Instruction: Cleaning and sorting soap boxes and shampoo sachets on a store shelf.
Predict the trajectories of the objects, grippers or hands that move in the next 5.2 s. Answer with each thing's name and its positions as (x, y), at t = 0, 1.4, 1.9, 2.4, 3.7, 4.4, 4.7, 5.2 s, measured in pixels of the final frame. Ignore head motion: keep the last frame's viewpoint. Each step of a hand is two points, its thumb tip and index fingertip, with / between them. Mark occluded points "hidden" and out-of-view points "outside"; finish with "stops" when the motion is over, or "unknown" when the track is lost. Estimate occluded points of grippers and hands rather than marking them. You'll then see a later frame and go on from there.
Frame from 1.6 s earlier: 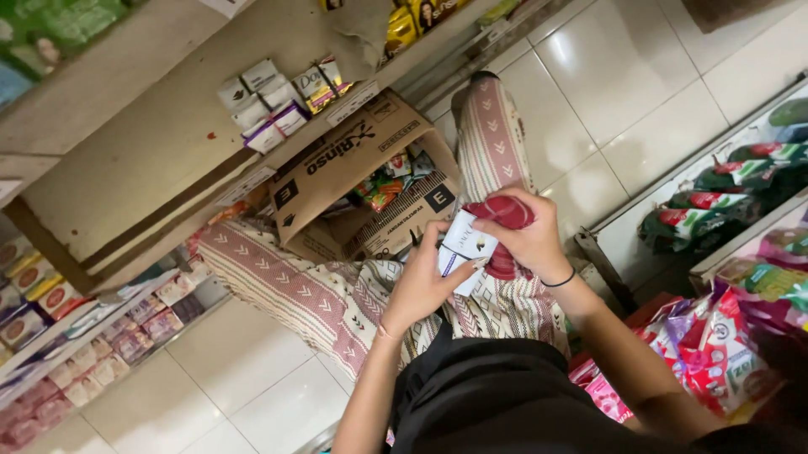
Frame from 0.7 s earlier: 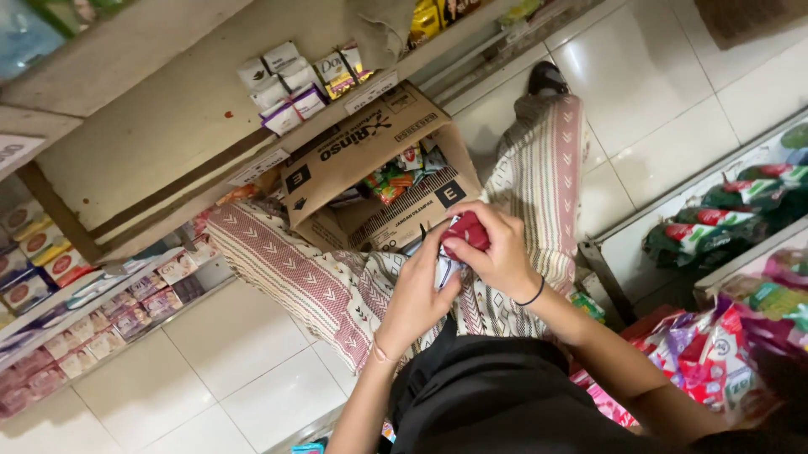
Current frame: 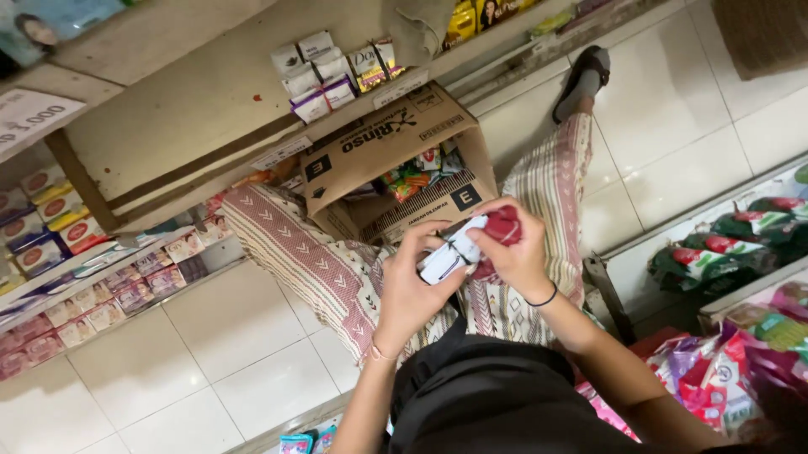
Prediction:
white Dove sachet bundle with black band: (452, 252) (440, 218) (433, 216) (440, 256) (420, 252) (422, 247) (387, 246) (372, 245)
red striped cloth: (500, 235) (460, 243) (444, 243) (462, 225) (480, 232) (477, 212) (468, 253) (398, 254)
left hand: (463, 271)/(446, 227) (434, 243)/(429, 201) (418, 252)/(426, 218) (463, 270)/(446, 223) (419, 251)/(412, 235) (434, 257)/(431, 219) (388, 252)/(390, 212) (334, 276)/(372, 208)
right hand: (464, 237)/(476, 214) (472, 244)/(495, 221) (433, 254)/(450, 238) (450, 248)/(463, 200) (487, 225)/(485, 211) (490, 208)/(495, 172) (515, 224)/(518, 218) (378, 325)/(393, 214)

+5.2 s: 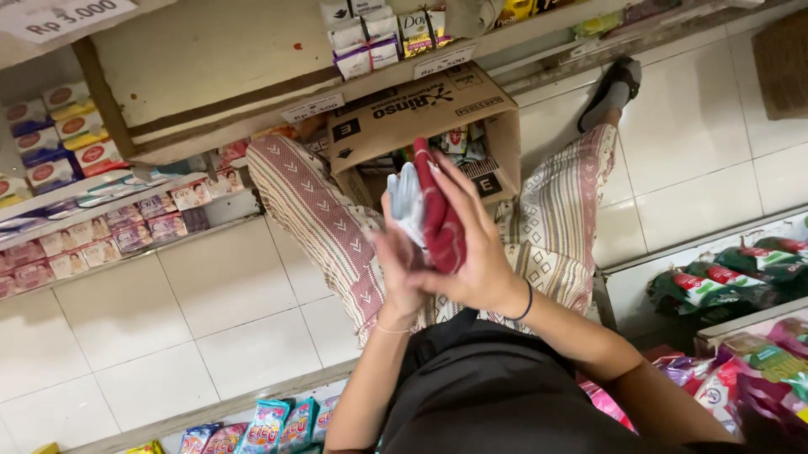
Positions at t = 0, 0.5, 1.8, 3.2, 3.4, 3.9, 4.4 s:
white Dove sachet bundle with black band: (407, 208) (438, 207) (419, 234) (430, 257) (425, 273) (416, 320) (353, 321)
red striped cloth: (439, 214) (481, 228) (472, 235) (447, 243) (452, 272) (444, 311) (422, 296)
left hand: (368, 230)/(408, 174) (441, 220)/(432, 195) (418, 231)/(387, 203) (435, 269)/(414, 223) (436, 282)/(416, 239) (427, 327)/(395, 285) (364, 326)/(320, 288)
right hand: (408, 284)/(440, 174) (451, 221)/(457, 203) (450, 216)/(454, 216) (425, 271)/(442, 211) (425, 291)/(426, 239) (416, 293)/(436, 288) (419, 262)/(423, 263)

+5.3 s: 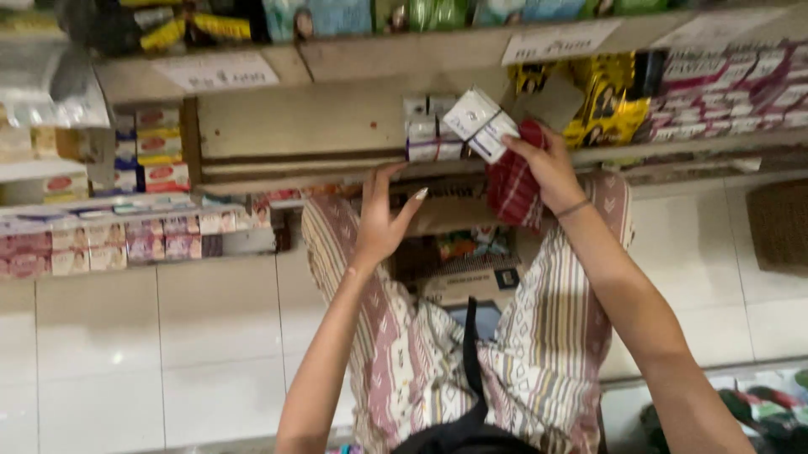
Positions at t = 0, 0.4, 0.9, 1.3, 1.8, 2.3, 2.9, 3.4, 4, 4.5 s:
white Dove sachet bundle with black band: (481, 125) (466, 85) (437, 90) (433, 87) (432, 85) (433, 88) stops
red striped cloth: (518, 179) (501, 120) (492, 125) (489, 121) (488, 123) (487, 125) (489, 124) (488, 123) (488, 126) (491, 113)
left hand: (422, 193)/(402, 163) (448, 140)/(418, 84) (445, 138)/(425, 87) (445, 136)/(422, 87) (446, 135)/(418, 80) (446, 140)/(412, 82) (447, 136)/(410, 81) (444, 136)/(413, 86) (444, 137)/(417, 90) (431, 123)/(398, 110)
right hand: (507, 139)/(507, 134) (478, 76)/(492, 54) (455, 94)/(464, 65) (454, 88)/(456, 71) (456, 91)/(461, 67) (455, 91)/(463, 68) (460, 106)/(461, 69) (458, 106)/(459, 70) (459, 108)/(461, 80) (480, 77)/(488, 54)

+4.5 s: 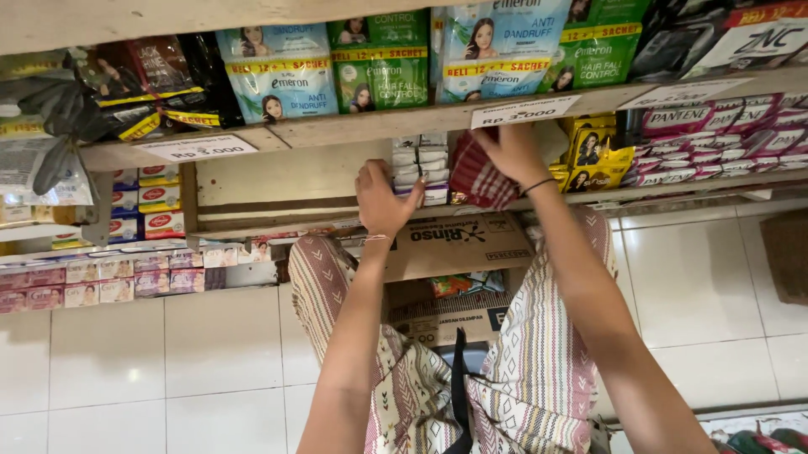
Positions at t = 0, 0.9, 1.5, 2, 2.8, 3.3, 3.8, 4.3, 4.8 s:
beige cloth: (549, 141) (552, 166) (520, 333) (449, 330) hidden hidden hidden (454, 350) (465, 347)
purple and white sachet bundle with red band: hidden hidden hidden hidden hidden hidden hidden (431, 310) (397, 332)
left hand: (421, 180)/(387, 167) (422, 182)/(389, 169) (393, 260)/(386, 259) (405, 284)/(385, 270) (395, 305)/(404, 301) (393, 305)/(404, 301) (402, 294)/(411, 287) (395, 291)/(400, 280) (381, 318)/(404, 306)
right hand: (473, 132)/(482, 107) (576, 165)/(582, 161) (494, 298)/(488, 291) (432, 312)/(436, 278) (421, 281)/(427, 277) (420, 287)/(428, 285) (429, 283)/(428, 281) (461, 316)/(459, 317) (483, 327)/(471, 308)

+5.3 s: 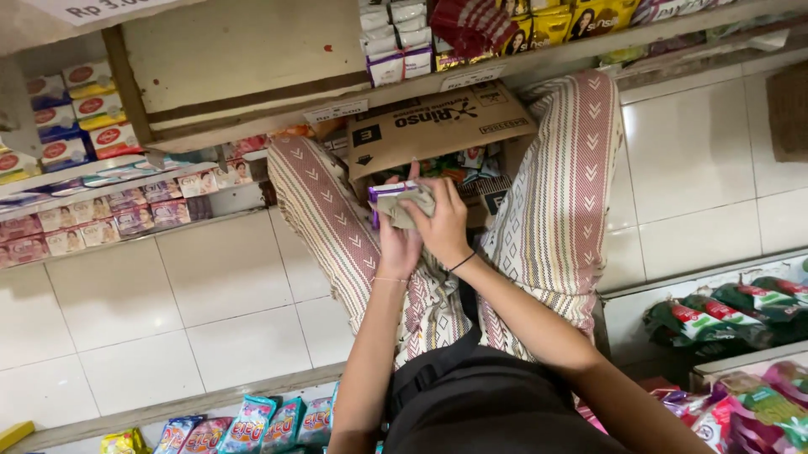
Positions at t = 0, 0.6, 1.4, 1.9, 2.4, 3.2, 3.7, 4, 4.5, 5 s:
beige cloth: (408, 207) (429, 186) (418, 211) (454, 165) (430, 193) (486, 176) (620, 232) (598, 254) (767, 281) (642, 243)
purple and white sachet bundle with red band: (389, 197) (400, 207) (424, 229) (438, 211) (426, 178) (463, 206) (577, 222) (613, 243) (611, 235) (590, 229)
left hand: (376, 201)/(398, 178) (368, 200)/(398, 186) (380, 208)/(424, 203) (445, 229)/(439, 197) (436, 216)/(418, 192) (471, 214)/(452, 184) (579, 256)/(581, 216) (599, 279)/(613, 255) (616, 241)/(621, 233) (606, 226)/(616, 211)
right hand: (403, 201)/(421, 181) (441, 176)/(439, 181) (411, 212)/(424, 193) (466, 153)/(463, 159) (418, 214)/(447, 154) (486, 174)/(482, 176) (637, 253)/(647, 185) (600, 248)/(624, 238) outside/(793, 262) (621, 232)/(648, 233)

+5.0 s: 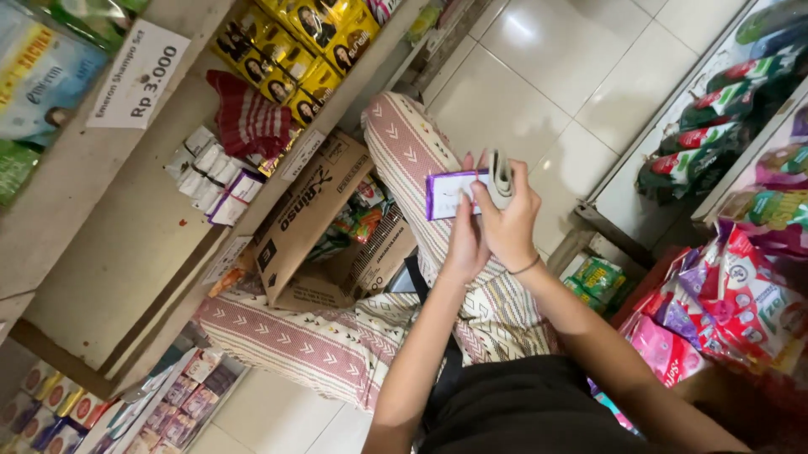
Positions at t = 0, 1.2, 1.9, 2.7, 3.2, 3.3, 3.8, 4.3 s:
beige cloth: (500, 179) (479, 235) (518, 209) (522, 226) (491, 213) (469, 214) (489, 181) (532, 187)
purple and white sachet bundle with red band: (458, 194) (477, 266) (492, 245) (488, 256) (457, 184) (457, 181) (451, 198) (463, 202)
left hand: (462, 188)/(474, 159) (479, 273)/(486, 256) (506, 253)/(504, 234) (500, 252)/(497, 235) (477, 200)/(478, 171) (462, 200)/(470, 190) (464, 204)/(460, 182) (460, 200)/(462, 173)
right hand: (476, 183)/(499, 167) (477, 254)/(461, 221) (528, 201)/(534, 207) (539, 221)/(531, 215) (521, 238)/(519, 178) (449, 240)/(464, 189) (486, 184)/(493, 175) (568, 168)/(537, 143)

